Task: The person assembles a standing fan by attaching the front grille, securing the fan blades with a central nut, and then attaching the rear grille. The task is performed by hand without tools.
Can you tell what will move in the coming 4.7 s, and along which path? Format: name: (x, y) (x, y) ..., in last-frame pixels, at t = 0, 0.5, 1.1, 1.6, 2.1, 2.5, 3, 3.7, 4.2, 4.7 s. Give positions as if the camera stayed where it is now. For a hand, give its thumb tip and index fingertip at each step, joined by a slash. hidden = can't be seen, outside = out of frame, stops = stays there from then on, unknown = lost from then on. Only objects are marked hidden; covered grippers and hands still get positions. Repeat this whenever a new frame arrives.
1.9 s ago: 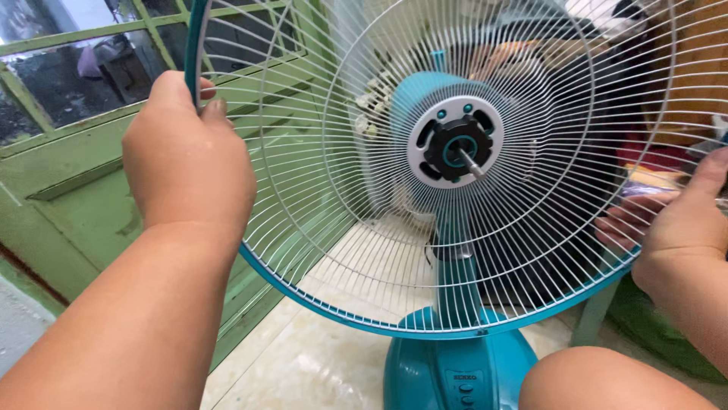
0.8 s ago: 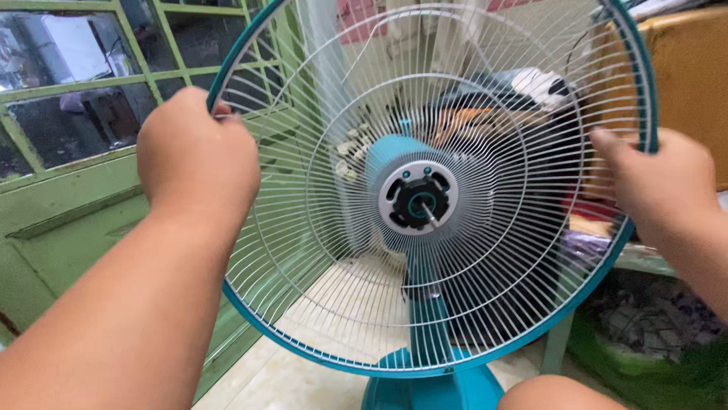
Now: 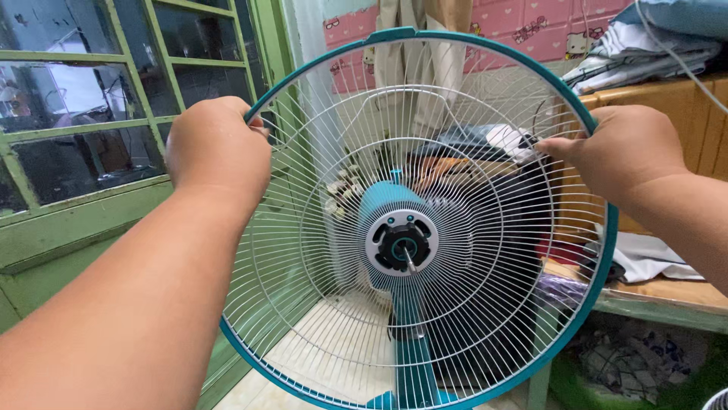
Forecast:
left hand: (256, 125)/(257, 132) (279, 94)/(279, 93) (249, 132)/(246, 131) (225, 169)/(217, 167) (217, 213)/(212, 220) (232, 317)/(222, 298) (245, 319)/(236, 313) (294, 342)/(282, 348) (305, 343)/(293, 355) (319, 362)/(311, 365)
right hand: (538, 149)/(590, 167) (498, 88)/(533, 81) (502, 93)/(546, 85) (512, 111)/(554, 111) (549, 153)/(578, 172) (554, 222)/(575, 231) (556, 237)/(581, 251) (533, 293)/(560, 306) (534, 295)/(562, 311) (524, 309)/(546, 314)

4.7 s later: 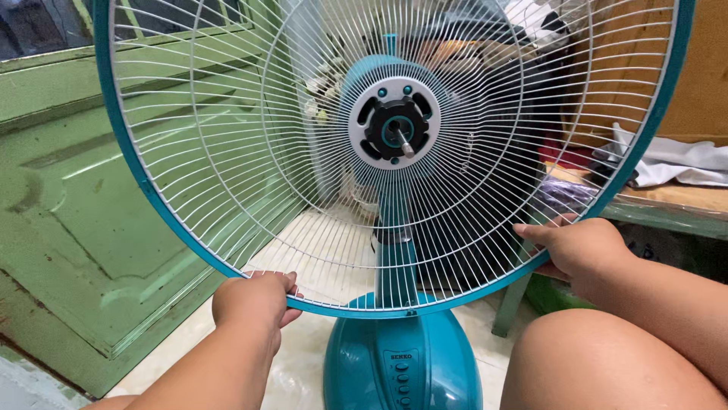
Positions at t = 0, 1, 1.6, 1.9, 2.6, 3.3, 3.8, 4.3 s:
translucent grey fan blade: hidden outside outside outside outside outside outside (494, 128)
left hand: (291, 279)/(282, 282) (621, 217)/(619, 239) outside outside outside outside outside (477, 142)/(464, 156)
right hand: (519, 232)/(543, 238) (724, 334)/outside outside outside outside outside outside (539, 196)/(518, 187)

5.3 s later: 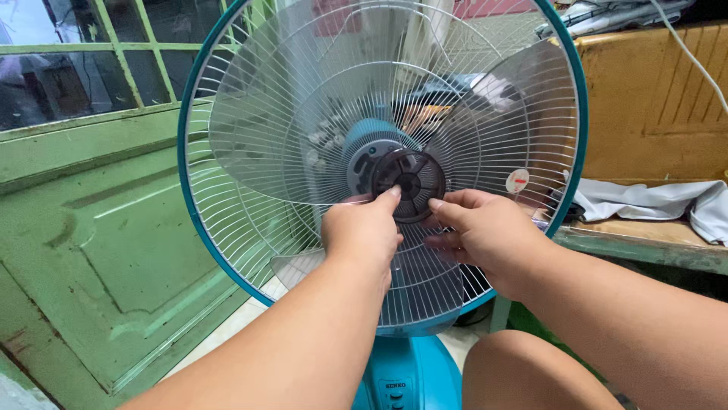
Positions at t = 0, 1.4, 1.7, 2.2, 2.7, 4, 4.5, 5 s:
translucent grey fan blade: (408, 186) (409, 193) (405, 192) (408, 192) (403, 180) (394, 194) (401, 201) (396, 203)
left hand: (397, 187)/(389, 198) (396, 190)/(386, 202) (389, 193)/(378, 198) (397, 189)/(384, 185) (391, 176)/(378, 179) (381, 191)/(376, 200) (388, 203)/(378, 193) (383, 202)/(368, 198)
right hand: (434, 203)/(428, 208) (430, 209)/(424, 219) (429, 209)/(423, 220) (416, 193)/(419, 217) (408, 186)/(416, 212) (409, 209)/(413, 232) (408, 214)/(412, 238) (409, 217)/(412, 238)

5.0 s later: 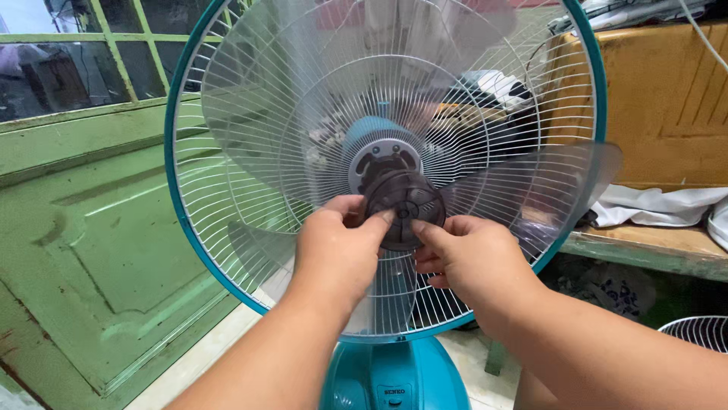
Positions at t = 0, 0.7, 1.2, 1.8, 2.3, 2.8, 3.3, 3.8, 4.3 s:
translucent grey fan blade: (404, 211) (409, 200) (398, 200) (401, 196) (410, 201) stops
black plastic blade nut: (584, 216) (584, 216) (584, 216) (584, 216) (584, 216) (584, 216) (584, 216) (599, 211) (604, 215)
left hand: (390, 210)/(374, 204) (396, 200)/(383, 209) (386, 196)/(371, 199) (388, 198)/(361, 197) (447, 224)/(436, 251) (584, 245)/(583, 245) (624, 265)/(626, 246) (614, 261)/(602, 244) (603, 255)/(578, 240)
right hand: (416, 225)/(419, 247) (428, 202)/(433, 237) (419, 202)/(421, 229) (418, 196)/(421, 224) (475, 212)/(474, 234) (557, 243)/(556, 249) (584, 272)/(573, 261) (588, 253)/(588, 232) (600, 263)/(588, 252)

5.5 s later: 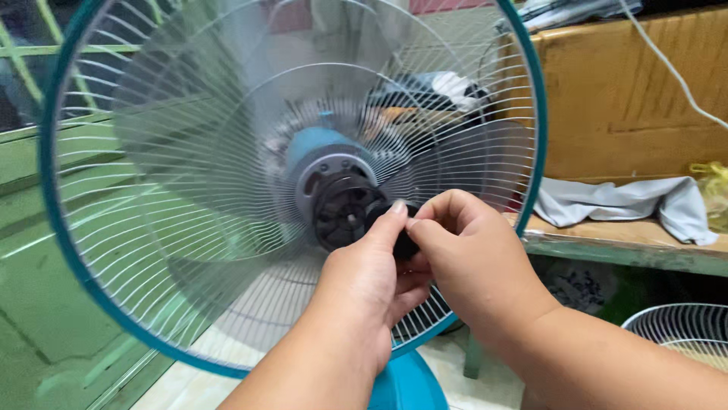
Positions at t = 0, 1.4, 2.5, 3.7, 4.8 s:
translucent grey fan blade: (348, 214) (347, 208) (339, 209) (311, 209) (311, 209)
black plastic blade nut: (392, 229) (343, 216) (336, 218) (303, 220) (303, 220)
left hand: (399, 202)/(419, 237) (336, 194)/(342, 228) (340, 195)/(341, 236) (312, 200)/(285, 223) (316, 202)/(285, 233)
right hand: (413, 223)/(416, 230) (357, 266)/(344, 274) (333, 293)/(325, 290) (346, 270)/(341, 268) (345, 262)/(340, 253)

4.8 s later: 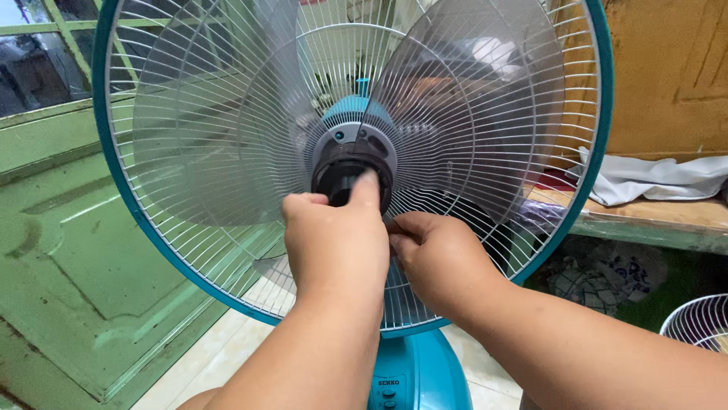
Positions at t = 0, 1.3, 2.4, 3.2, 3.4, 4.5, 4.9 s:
left hand: (359, 172)/(325, 203) (378, 189)/(331, 191) (336, 176)/(371, 221) (331, 173)/(361, 219) (345, 172)/(346, 226) (358, 173)/(353, 222) (359, 164)/(346, 219)
right hand: (384, 236)/(378, 227) (389, 236)/(384, 231) (394, 236)/(389, 237) (406, 215)/(395, 222) (422, 205)/(404, 202) (448, 187)/(419, 196) (446, 186)/(418, 196)

